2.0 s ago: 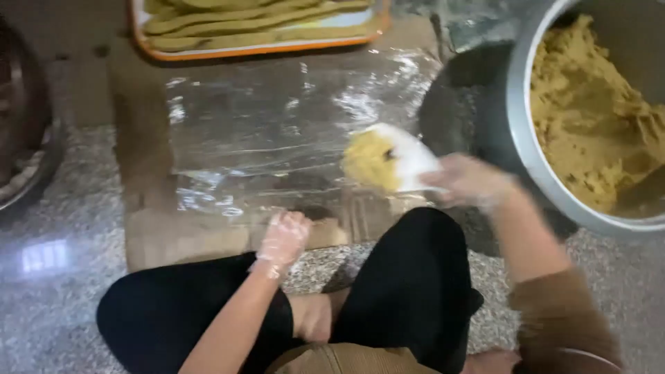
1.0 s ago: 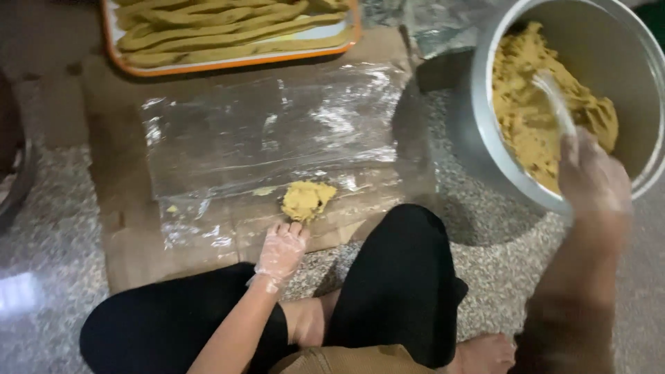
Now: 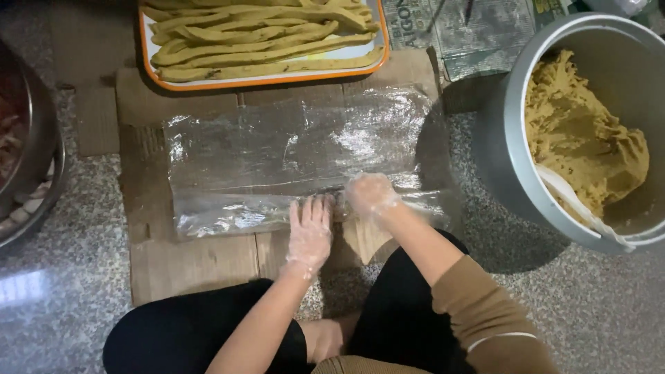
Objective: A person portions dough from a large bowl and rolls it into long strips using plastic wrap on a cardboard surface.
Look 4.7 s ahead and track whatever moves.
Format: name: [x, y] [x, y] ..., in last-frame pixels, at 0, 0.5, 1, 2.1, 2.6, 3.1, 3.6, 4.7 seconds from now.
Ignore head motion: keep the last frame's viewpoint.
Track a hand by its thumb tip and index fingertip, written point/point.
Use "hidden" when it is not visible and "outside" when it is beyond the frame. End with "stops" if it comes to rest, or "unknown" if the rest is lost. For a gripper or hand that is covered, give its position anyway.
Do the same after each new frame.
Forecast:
clear plastic wrap sheet: [301, 164] [305, 156] [307, 169] [303, 163] [304, 162] [303, 157] [291, 160] [309, 151]
left hand: [322, 230]/[325, 205] [322, 222]/[318, 198] [316, 205]/[314, 202] [315, 217]/[318, 197] [294, 212]/[299, 196] [296, 210]/[298, 205] [373, 208]/[369, 189] [231, 224]/[232, 218]
right hand: [352, 197]/[357, 202] [326, 205]/[321, 185] [326, 197]/[328, 198] [372, 167]/[377, 166] [309, 210]/[311, 197] [380, 192]/[380, 187] [434, 201]/[427, 178] [441, 180]/[445, 180]

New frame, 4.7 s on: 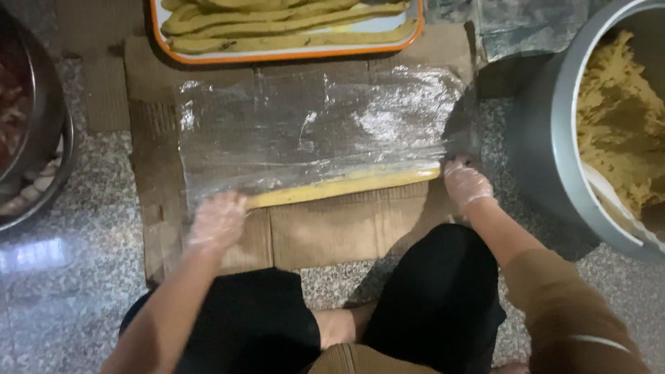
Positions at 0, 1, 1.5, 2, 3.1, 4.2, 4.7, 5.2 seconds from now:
clear plastic wrap sheet: [317, 135] [318, 131] [310, 141] [306, 148] [305, 146] [314, 133] [318, 137] [319, 132]
portion of yellow dough: [332, 188] [327, 178] [332, 185] [332, 184] [334, 184] [327, 172] stops
left hand: [235, 211]/[237, 205] [287, 202]/[290, 195] [294, 199]/[294, 184] [295, 201]/[290, 194] [341, 189]/[343, 176] [212, 178]/[192, 170] [245, 211]/[249, 203] [271, 154]/[264, 145]
right hand: [457, 169]/[460, 169] [394, 160]/[402, 154] [310, 197]/[310, 185] [389, 178]/[388, 172] [449, 159]/[460, 158] [440, 148]/[440, 130] [414, 165]/[416, 155] [408, 115]/[413, 119]

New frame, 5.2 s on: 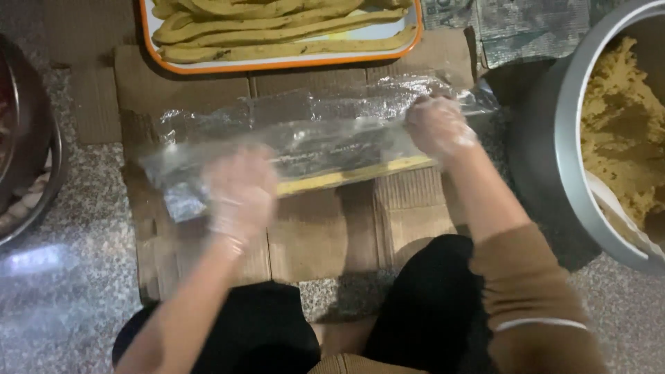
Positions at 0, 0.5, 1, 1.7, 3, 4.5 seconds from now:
clear plastic wrap sheet: [317, 140] [314, 146] [314, 153] [307, 149] [314, 139] [309, 120]
portion of yellow dough: [327, 180] [323, 178] [328, 181] [336, 176] [310, 180] [324, 158]
left hand: [267, 164]/[260, 155] [288, 197]/[290, 181] [291, 201]/[283, 195] [425, 160]/[428, 150] [245, 172]/[217, 134] [349, 170]/[344, 139]
right hand: [408, 122]/[413, 127] [306, 198]/[304, 186] [394, 174]/[401, 167] [455, 152]/[456, 149] [378, 135]/[379, 107] [422, 59]/[421, 36]

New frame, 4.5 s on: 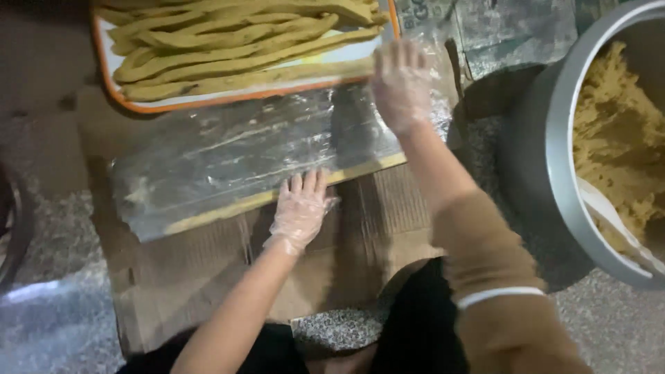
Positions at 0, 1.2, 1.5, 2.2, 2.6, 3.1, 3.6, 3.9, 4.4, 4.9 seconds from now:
clear plastic wrap sheet: [281, 151] [283, 150] [280, 147] [294, 145] [293, 145] [293, 155] [291, 148] [288, 153] [301, 225] [292, 256]
portion of yellow dough: [301, 187] [295, 187] [293, 190] [293, 195] [305, 194] [300, 197] stops
left hand: [328, 198]/[319, 167] [300, 195]/[290, 184] [259, 210]/[249, 200] [207, 255]/[177, 224] [201, 243]/[201, 221] [192, 243]/[193, 225] [218, 190]/[195, 162] [187, 161]/[163, 134] [178, 332]/[174, 334] [224, 366]/[233, 337]
right hand: [392, 79]/[389, 56] [435, 153]/[438, 150] [437, 153]/[441, 149] [325, 186]/[326, 177] [246, 225]/[245, 214] [396, 172]/[394, 163] [368, 117]/[362, 98] [365, 94]/[361, 77] [432, 245]/[423, 233] [434, 233]/[445, 219]

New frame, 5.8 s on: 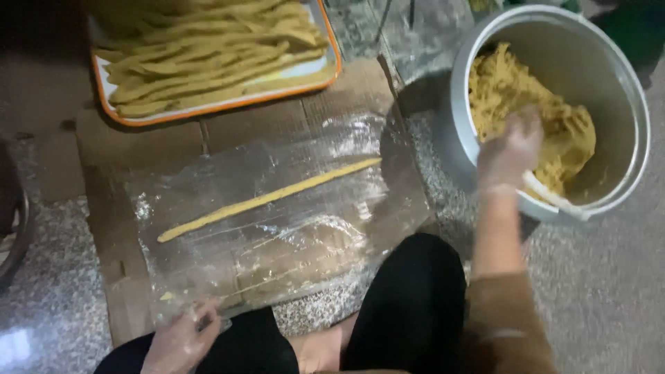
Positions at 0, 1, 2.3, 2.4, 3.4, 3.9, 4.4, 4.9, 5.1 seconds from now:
clear plastic wrap sheet: [270, 223] [232, 229] [252, 228] [261, 223] [267, 184] [254, 168] [207, 69] [203, 51] [203, 48]
portion of yellow dough: [270, 196] [270, 196] [270, 196] [270, 196] [275, 202] [260, 194] [217, 90] [211, 68] [210, 62]
left hand: [215, 324]/[210, 324] [205, 319]/[203, 319] [214, 315]/[214, 281] [209, 301]/[220, 282] [154, 223]/[159, 220] [150, 205]/[152, 199] [59, 115]/[84, 120] [61, 90]/[77, 77] [74, 91]/[80, 76]
right hand: [481, 138]/[483, 132] [343, 169]/[341, 152] [261, 283]/[262, 228] [332, 284]/[318, 223] [363, 170]/[358, 155] [353, 136]/[350, 137] [346, 47]/[350, 51] [333, 29]/[340, 29] [327, 27]/[330, 28]

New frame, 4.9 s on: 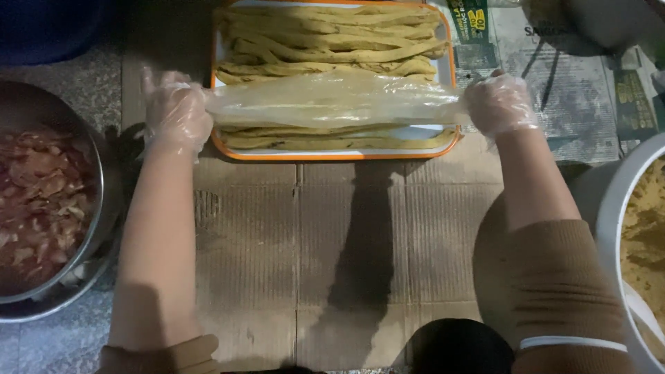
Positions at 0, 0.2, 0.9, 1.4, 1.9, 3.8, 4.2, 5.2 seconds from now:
white plastic rice paddle: [644, 314] [644, 314] [644, 314] [644, 314] [644, 314] [602, 303] [619, 300] [444, 292]
clear plastic wrap sheet: [335, 102] [337, 100] [347, 119] [362, 115] [379, 237] [335, 264] stops
portion of yellow dough: [335, 116] [337, 113] [347, 142] [355, 156] hidden hidden hidden hidden
portion of yellow dough: hidden hidden hidden hidden hidden [623, 296] [623, 292] [355, 307]
left hand: [190, 113]/[206, 101] [200, 117]/[210, 102] [181, 138]/[186, 135] [161, 133]/[176, 125] [225, 326]/[207, 307] [290, 352]/[288, 327] [327, 354]/[337, 335] [336, 347]/[336, 345]
right hand: [475, 99]/[483, 99] [473, 100]/[475, 100] [501, 120]/[509, 124] [546, 115]/[550, 120] [561, 289]/[561, 292] outside/[664, 370] outside outside

